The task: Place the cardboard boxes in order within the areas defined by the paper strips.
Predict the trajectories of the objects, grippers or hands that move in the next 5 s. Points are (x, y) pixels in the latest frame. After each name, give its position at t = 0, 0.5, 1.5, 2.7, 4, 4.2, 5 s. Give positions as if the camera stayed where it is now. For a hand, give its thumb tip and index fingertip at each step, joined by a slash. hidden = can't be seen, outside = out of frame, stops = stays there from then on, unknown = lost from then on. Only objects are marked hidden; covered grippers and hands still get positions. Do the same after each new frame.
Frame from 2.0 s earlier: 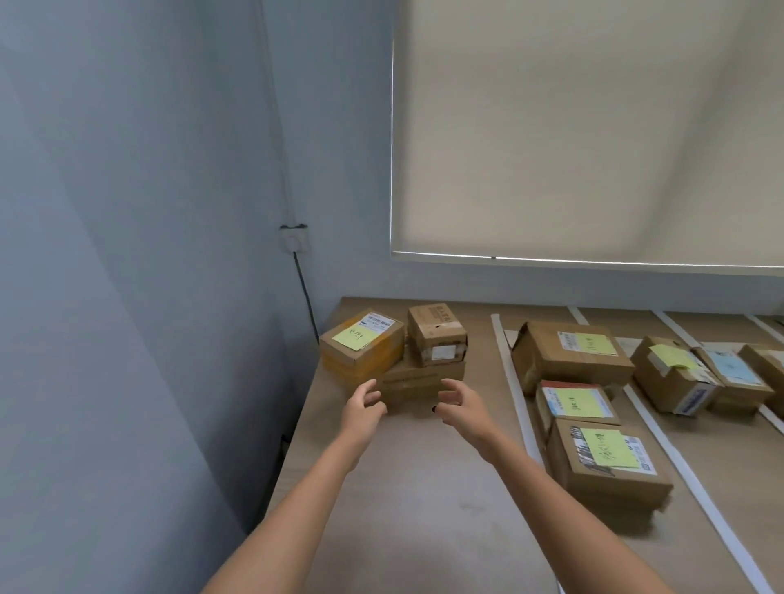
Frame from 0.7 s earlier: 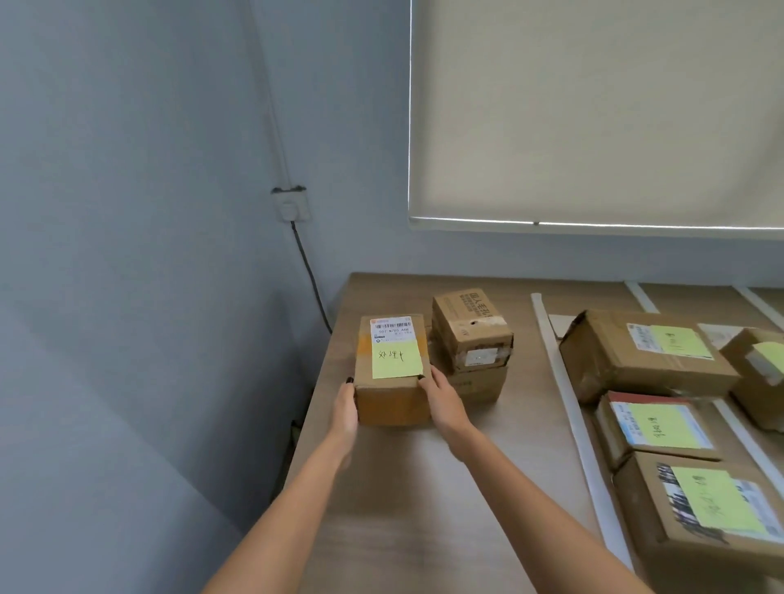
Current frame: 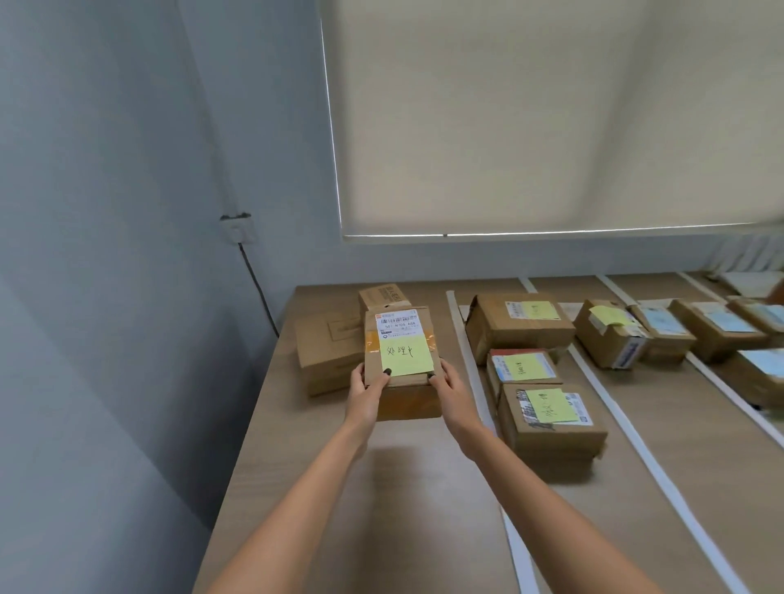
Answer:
cardboard box with orange tape and green note: (402, 360) (586, 369) (660, 389) (671, 386) (657, 389) stops
left hand: (387, 372)/(368, 362) (590, 378)/(564, 367) (688, 399)/(662, 380) (719, 380)/(688, 357) (451, 370)/(436, 341) (421, 365)/(405, 339) (371, 313)/(367, 312)
right hand: (429, 369)/(430, 355) (642, 379)/(627, 365) (725, 402)/(711, 381) (742, 379)/(736, 360) (474, 368)/(475, 336) (454, 366)/(451, 338) (408, 311)/(399, 316)

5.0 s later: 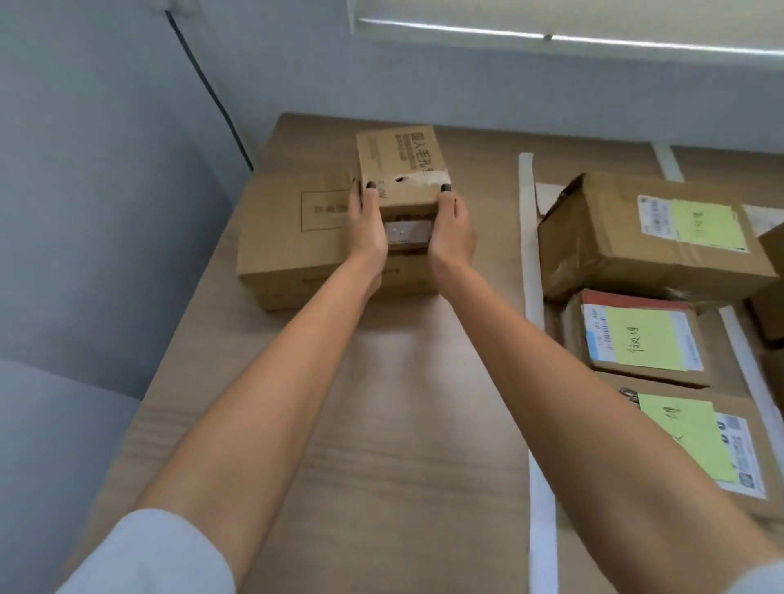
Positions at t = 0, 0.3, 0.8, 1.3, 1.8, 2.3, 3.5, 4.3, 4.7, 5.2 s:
small printed cardboard box with blue note: (404, 182) (404, 184) (458, 198) (671, 443) (780, 461) (734, 494) outside outside outside outside
left hand: (368, 191)/(365, 185) (370, 193)/(371, 184) (401, 208)/(417, 184) (576, 459)/(605, 404) outside/(776, 391) outside/(723, 450) outside outside outside outside
right hand: (444, 196)/(425, 202) (446, 195)/(426, 196) (530, 220)/(492, 204) unknown

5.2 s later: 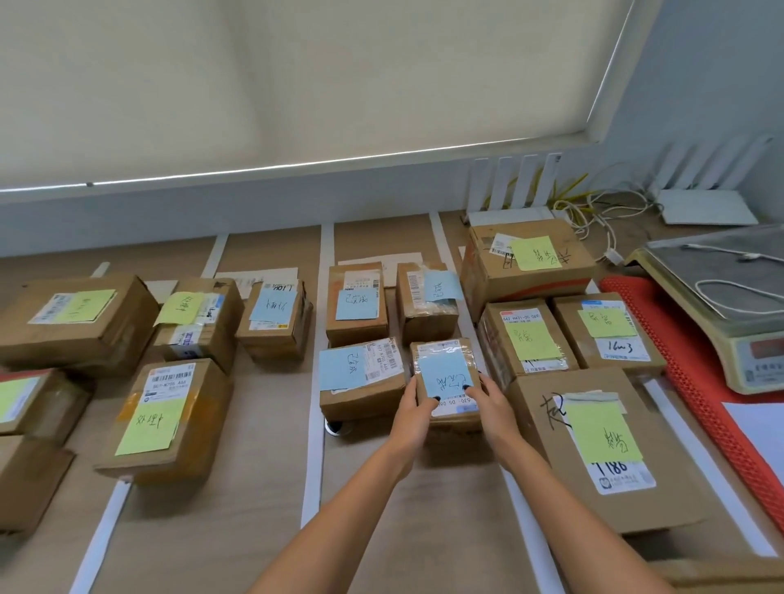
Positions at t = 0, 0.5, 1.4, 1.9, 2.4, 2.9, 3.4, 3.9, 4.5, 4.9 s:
left hand: (434, 396)/(415, 373) (430, 386)/(415, 355) (43, 482)/(49, 421) outside outside outside outside outside outside outside
right hand: (465, 387)/(465, 372) (465, 390)/(478, 354) (91, 490)/(128, 424) outside outside outside outside outside outside outside

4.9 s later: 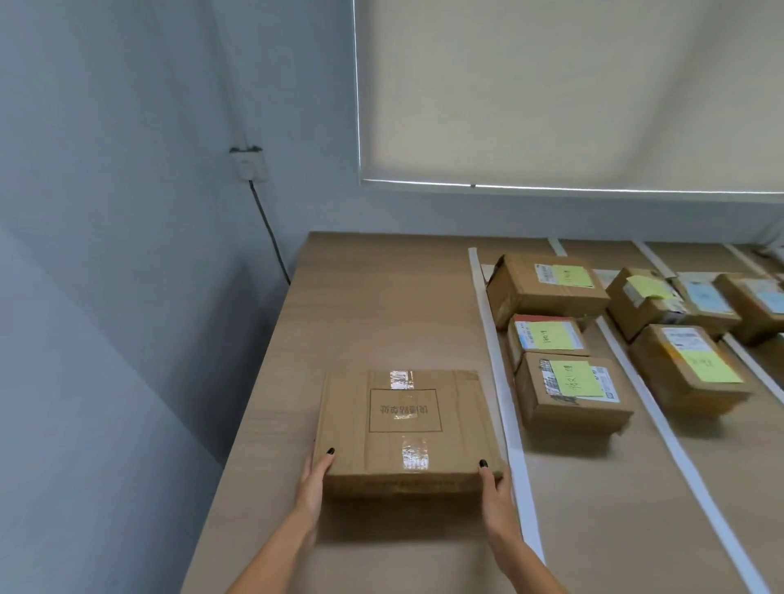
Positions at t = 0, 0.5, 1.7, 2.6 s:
large flat cardboard box: (408, 429) (405, 458) (513, 449) (685, 524)
left hand: (332, 455)/(325, 450) (316, 417)/(307, 395) (417, 436)/(414, 415) (597, 532)/(573, 506)
right hand: (483, 464)/(493, 459) (484, 426)/(501, 398) (613, 439)/(604, 435) outside/(778, 518)

